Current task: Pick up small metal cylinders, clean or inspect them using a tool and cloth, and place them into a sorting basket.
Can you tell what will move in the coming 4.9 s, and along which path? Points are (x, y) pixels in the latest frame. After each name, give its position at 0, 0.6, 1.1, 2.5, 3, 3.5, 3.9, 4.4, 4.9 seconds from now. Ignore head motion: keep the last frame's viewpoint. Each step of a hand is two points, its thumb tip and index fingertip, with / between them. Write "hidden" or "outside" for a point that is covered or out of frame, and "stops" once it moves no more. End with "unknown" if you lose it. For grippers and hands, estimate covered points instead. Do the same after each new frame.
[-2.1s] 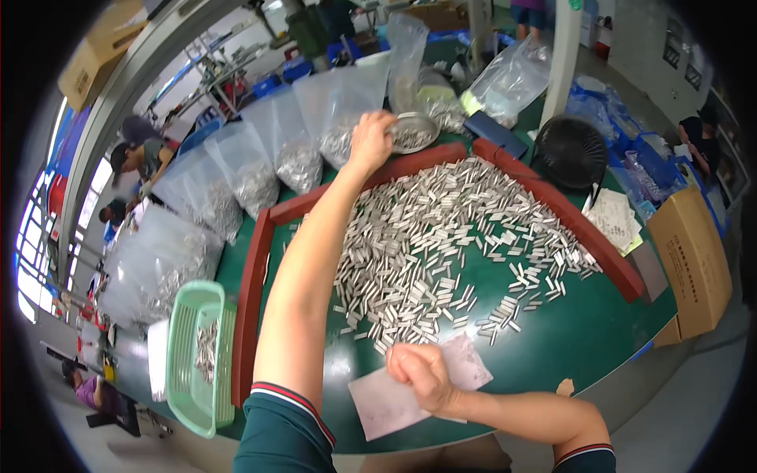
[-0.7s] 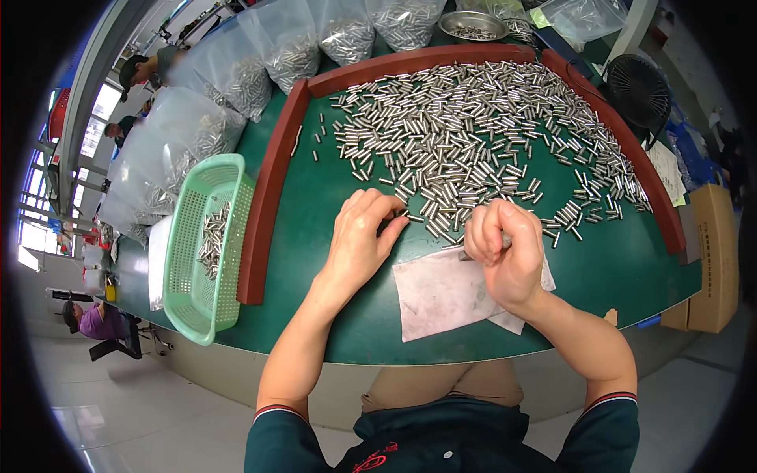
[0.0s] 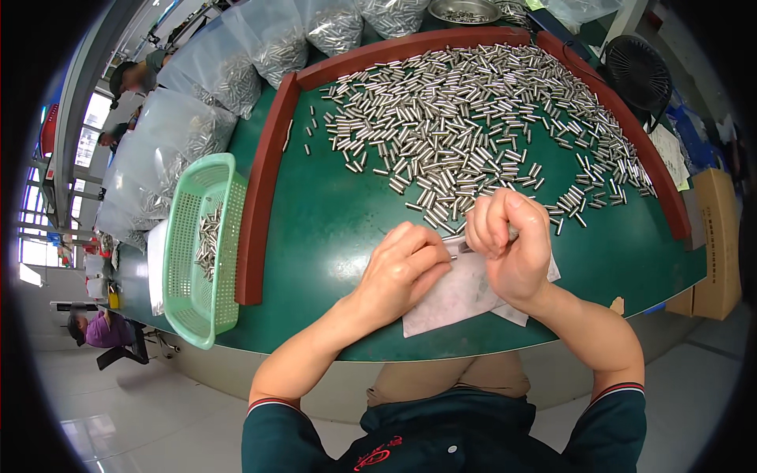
small metal scraping blade: (468, 247) (473, 254) (479, 249) (530, 206) hidden hidden hidden (470, 252) (466, 252)
small metal cylinder: (451, 258) (446, 257) (447, 240) (437, 233) hidden hidden hidden hidden hidden
small metal cylinder: hidden hidden hidden hidden (432, 223) (410, 205) (405, 200) (445, 258) (445, 259)
left hand: (438, 265)/(439, 259) (433, 263)/(434, 259) (428, 251)/(428, 246) (423, 238)/(435, 234) (421, 227)/(424, 218) (400, 205)/(407, 199) (396, 201)/(407, 196) (438, 267)/(438, 257) (438, 265)/(439, 257)
right hand: (503, 198)/(502, 244) (497, 200)/(498, 246) (505, 195)/(503, 240) (591, 145)/(588, 195) (545, 180)/(538, 202) (522, 199)/(518, 228) (516, 198)/(515, 227) (502, 194)/(504, 237) (497, 195)/(498, 239)

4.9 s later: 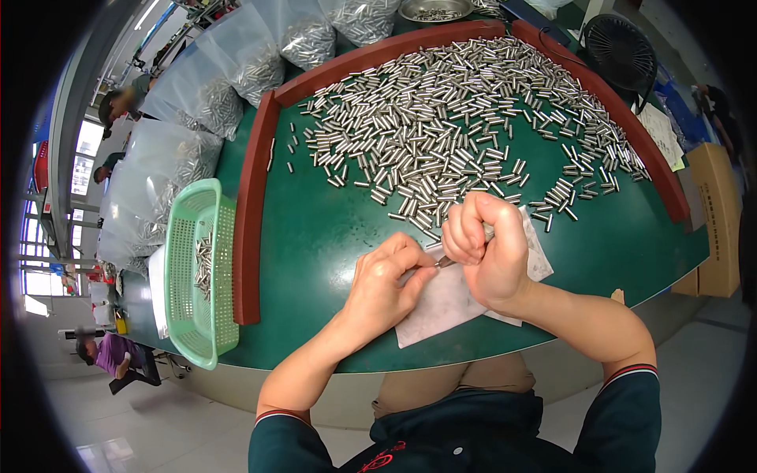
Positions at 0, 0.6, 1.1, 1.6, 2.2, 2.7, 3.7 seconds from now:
small metal cylinder: (433, 266) (436, 265) (401, 243) hidden hidden hidden hidden
small metal cylinder: hidden hidden hidden (397, 215) (432, 271) (432, 270) (406, 249)
left hand: (426, 273)/(426, 265) (427, 274)/(425, 268) (396, 241)/(396, 239) (386, 220)/(381, 214) (423, 278)/(414, 278) (422, 278)/(414, 278) (400, 256)/(401, 255)

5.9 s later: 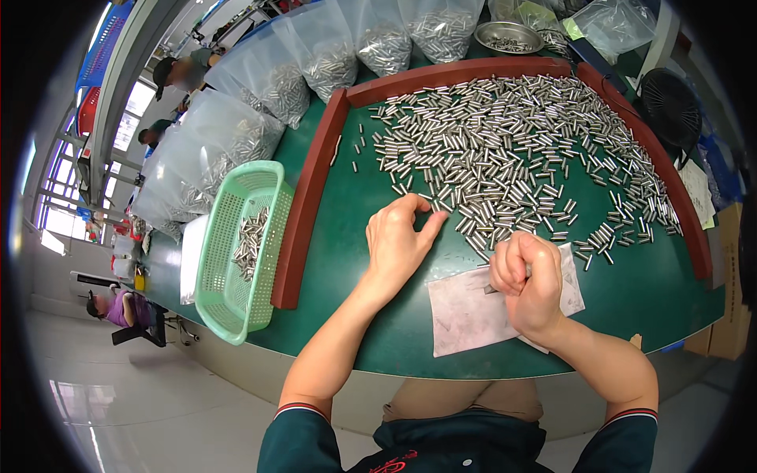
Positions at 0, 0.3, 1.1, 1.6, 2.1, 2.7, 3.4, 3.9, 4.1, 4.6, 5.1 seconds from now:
small metal cylinder: (434, 206) (429, 214) (437, 227) (420, 219) hidden hidden hidden hidden hidden hidden hidden
small metal cylinder: hidden hidden hidden hidden (428, 215) (438, 231) (425, 222) hidden hidden hidden hidden
left hand: (437, 214)/(419, 214) (418, 221)/(412, 219) (432, 229)/(440, 226) (414, 216)/(429, 216) (417, 215)/(420, 207) (435, 236)/(426, 229) (416, 216)/(423, 219) (374, 190)/(399, 207) (379, 192)/(393, 209) (404, 206)/(403, 200) (384, 241)/(379, 241)

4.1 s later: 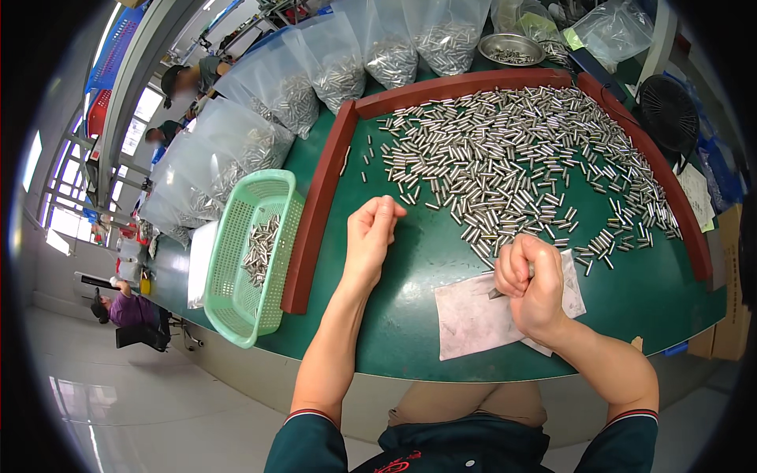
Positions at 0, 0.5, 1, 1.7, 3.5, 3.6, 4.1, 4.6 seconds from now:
left hand: (387, 199)/(401, 216) (411, 213)/(410, 207) (392, 247)/(387, 246) (314, 350)/(307, 335) (463, 301)/(461, 300) stops

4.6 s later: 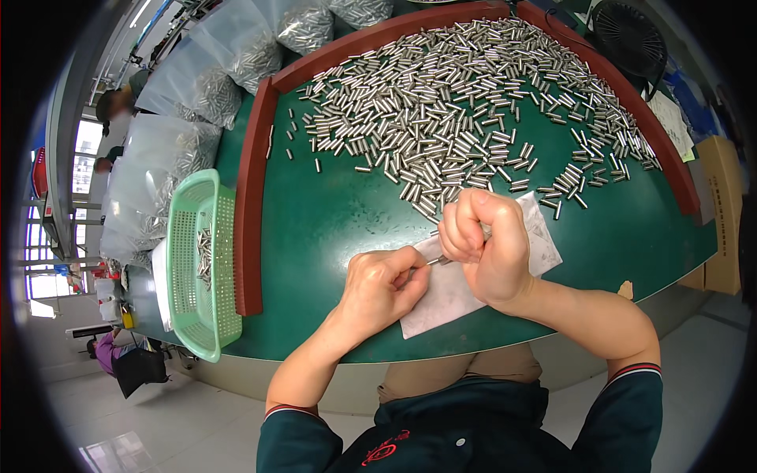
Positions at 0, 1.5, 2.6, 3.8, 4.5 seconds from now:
small metal cylinder: (433, 261) (386, 228) hidden hidden hidden
small metal cylinder: (362, 169) (362, 169) (331, 181) (428, 260) (424, 259)
left hand: (418, 270)/(417, 271) (377, 230)/(388, 221) (327, 196)/(324, 192) (412, 271)/(412, 264) (412, 267)/(412, 260)

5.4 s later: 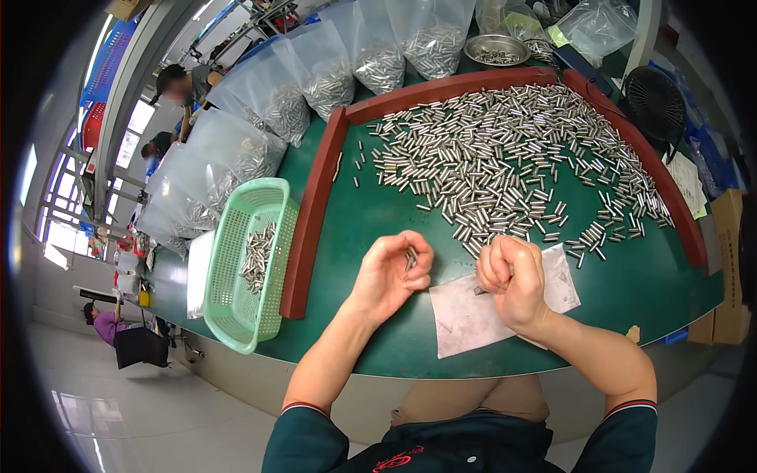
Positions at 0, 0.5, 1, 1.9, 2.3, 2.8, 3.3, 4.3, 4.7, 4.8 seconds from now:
small metal cylinder: (423, 208) (418, 218) (466, 289) (463, 290) (449, 270) (436, 255) hidden hidden hidden hidden
left hand: (410, 237)/(423, 245) (414, 224)/(410, 219) (452, 296)/(446, 293) (457, 296)/(446, 296) (444, 274)/(443, 274) (429, 252)/(445, 249) (421, 226)/(424, 228) (453, 293)/(442, 294) stops
right hand: (500, 243)/(506, 277) (501, 243)/(507, 278) (509, 247)/(511, 282) (497, 252)/(497, 288) (494, 254)/(498, 289) (500, 243)/(504, 279) (500, 243)/(504, 279) (515, 236)/(514, 274) stops

